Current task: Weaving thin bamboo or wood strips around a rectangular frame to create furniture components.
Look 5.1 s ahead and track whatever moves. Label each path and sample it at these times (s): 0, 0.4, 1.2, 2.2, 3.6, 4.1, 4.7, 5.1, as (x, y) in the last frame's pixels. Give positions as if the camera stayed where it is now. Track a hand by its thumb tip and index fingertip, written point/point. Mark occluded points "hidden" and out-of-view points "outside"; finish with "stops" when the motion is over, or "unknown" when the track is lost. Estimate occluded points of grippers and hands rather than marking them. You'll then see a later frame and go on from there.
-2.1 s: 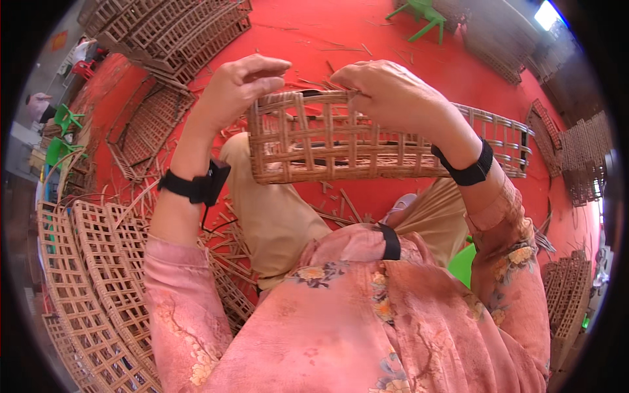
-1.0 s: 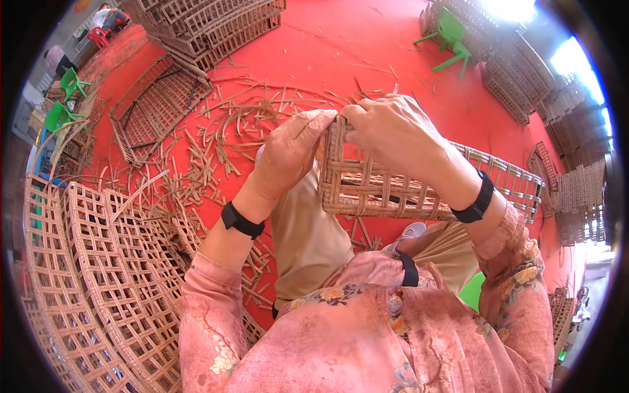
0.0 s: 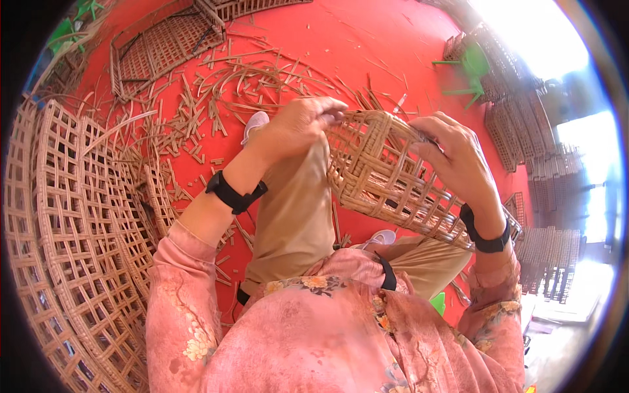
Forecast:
long rectangular woven basket frame: (413, 182) (416, 180) (431, 188) (446, 145) (500, 221) (474, 163) (345, 43) (328, 82)
left hand: (332, 115)/(345, 104) (338, 124)/(358, 112) (338, 138)/(347, 128) (531, 202)/(520, 158) (427, 147)/(424, 146) (398, 58)/(393, 63) (482, 107)/(455, 84) (472, 165)/(462, 145)
right hand: (416, 146)/(414, 128) (404, 143)/(399, 117) (392, 170)/(394, 156) (528, 160)/(540, 147) (554, 285)/(552, 279) (555, 239)/(546, 232) (431, 152)/(414, 150) (466, 176)/(450, 163)

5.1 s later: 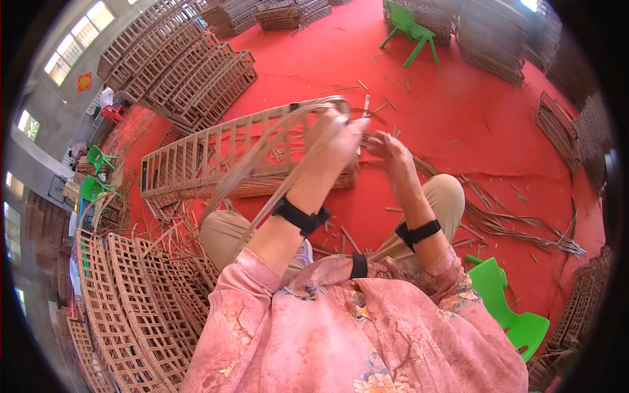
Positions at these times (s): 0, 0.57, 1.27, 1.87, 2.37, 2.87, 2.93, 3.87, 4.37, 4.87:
long rectangular woven basket frame: (251, 152) (278, 166) (290, 169) stops
bunch of long tan weaving strips: (267, 152) (331, 158) (337, 156) (393, 161) (344, 158) (341, 205) (326, 210) (294, 248) (288, 252) (360, 182)
left hand: (364, 126)/(343, 120) (396, 169)/(385, 124) (281, 223)/(286, 224) (295, 242)/(299, 241) (291, 230)/(294, 228) (295, 250)/(293, 242) (297, 255)/(296, 247) (276, 254)/(268, 255) (265, 259)/(265, 259) (277, 211)/(271, 223)
right hand: (389, 136)/(376, 136) (416, 150)/(398, 146) (410, 145)/(408, 131) (508, 126)/(494, 121) (460, 179)/(455, 192) (380, 166)/(376, 149) (369, 176)/(368, 162) (307, 252)/(310, 240) (295, 254)/(303, 246) (517, 123)/(513, 102)

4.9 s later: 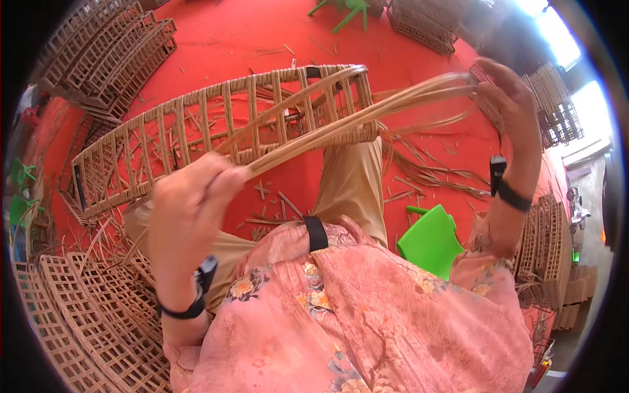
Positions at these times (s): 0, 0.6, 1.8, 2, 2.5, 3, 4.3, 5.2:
bunch of long tan weaving strips: (339, 128) (366, 133) (373, 156) (370, 156) (375, 125) (358, 121) (330, 123) (293, 124)
left hand: (241, 172)/(231, 190) (351, 138)/(329, 135) (183, 181)/(217, 162) (111, 167)/(128, 147) outside (326, 111)/(330, 95) (255, 134)/(257, 121) (210, 135)/(208, 123)
right hand: (483, 83)/(478, 65) (394, 133)/(400, 107) (387, 158)/(386, 154) (385, 159)/(383, 155) (391, 131)/(390, 131) (372, 122)/(369, 121) (391, 125)/(391, 125) (394, 125)/(394, 122)

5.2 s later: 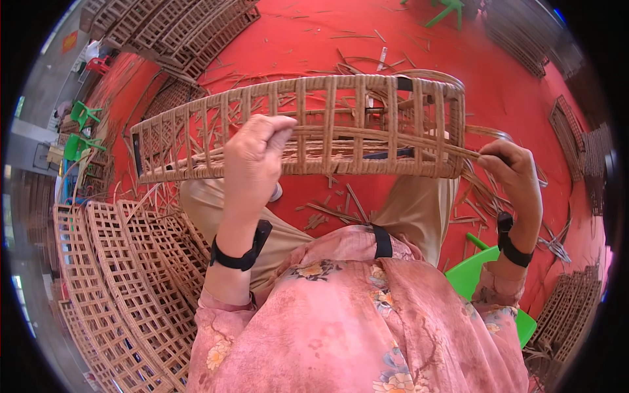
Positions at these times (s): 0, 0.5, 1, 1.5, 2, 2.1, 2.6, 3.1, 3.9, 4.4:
long rectangular woven basket frame: (300, 126) (298, 128) (290, 129) (285, 129) (276, 130) (273, 130) (269, 129) (266, 131) (289, 106) (353, 113)
bunch of long tan weaving strips: (378, 136) (362, 134) (333, 134) (318, 135) (297, 133) (292, 133) (277, 135) (267, 134) (291, 100) (368, 113)
left hand: (286, 128)/(286, 115) (265, 142)/(266, 113) (241, 140)/(240, 132) (220, 140)/(220, 121) (202, 142)/(203, 135) (195, 141)/(193, 128) (183, 146)/(182, 134) (177, 148)/(176, 139) (200, 111)/(197, 108) (262, 128)/(264, 112)
right hand: (482, 161)/(482, 157) (465, 149)/(467, 148) (471, 153)/(473, 150) (459, 150)/(461, 148) (473, 152)/(473, 148) (466, 149)/(466, 144) (459, 149)/(460, 143) (464, 151)/(464, 145) (478, 108)/(482, 117) (524, 109)/(526, 110)

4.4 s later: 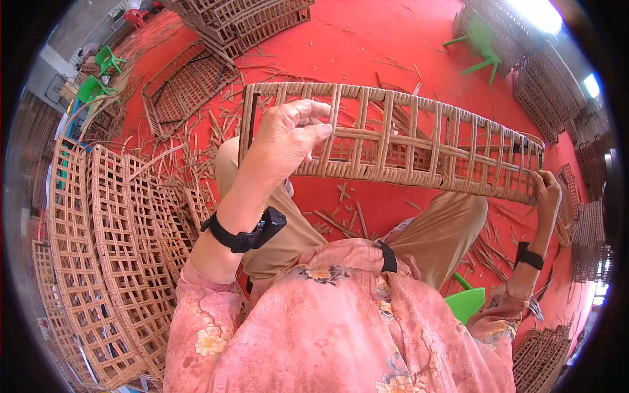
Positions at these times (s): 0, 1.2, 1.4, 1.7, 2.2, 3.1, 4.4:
long rectangular woven basket frame: (403, 140) (381, 144) (383, 145) (386, 149) (378, 145) (427, 160) (434, 156)
bunch of long tan weaving strips: (413, 142) (331, 166) (327, 165) (332, 161) (324, 161) (369, 149) (454, 167)
left hand: (333, 126)/(334, 112) (291, 144)/(300, 135) (266, 139)/(279, 111) (268, 144)/(280, 103) (274, 149)/(286, 106) (124, 126)/(122, 118) (453, 191)/(462, 182)
right hand: (535, 173)/(537, 175) (333, 179)/(345, 174) (336, 172)/(347, 172) (341, 167)/(351, 172) (331, 168)/(343, 172) (328, 179)/(331, 160) (500, 194)/(507, 177)

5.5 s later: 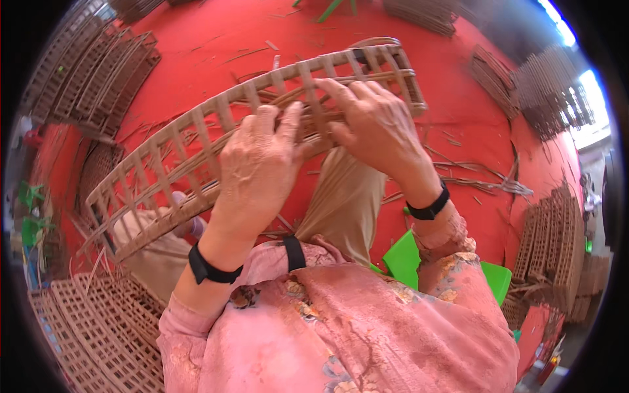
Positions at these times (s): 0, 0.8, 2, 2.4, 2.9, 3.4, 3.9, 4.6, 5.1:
long rectangular woven basket frame: (255, 133) (222, 154) (182, 172) (183, 173) (183, 170) (245, 142) (209, 169) (243, 138) (251, 115)
bunch of long tan weaving strips: (265, 133) (195, 168) (154, 202) (160, 198) (167, 191) (249, 142) (190, 175) (246, 138) (248, 104)
left hand: (300, 150)/(299, 111) (285, 180)/(261, 146) (166, 219)/(149, 217) (106, 228)/(102, 223) (106, 241)/(102, 234) (83, 222)/(82, 238) (81, 214)/(73, 213) (93, 241)/(91, 236) (80, 195)/(78, 191)
right hand: (337, 123)/(327, 91) (289, 125)/(272, 104) (205, 191)/(198, 170) (205, 190)/(199, 171) (201, 183)/(196, 172) (184, 203)/(190, 188) (211, 232)/(194, 193) (185, 216)/(177, 198) (170, 184)/(163, 163)

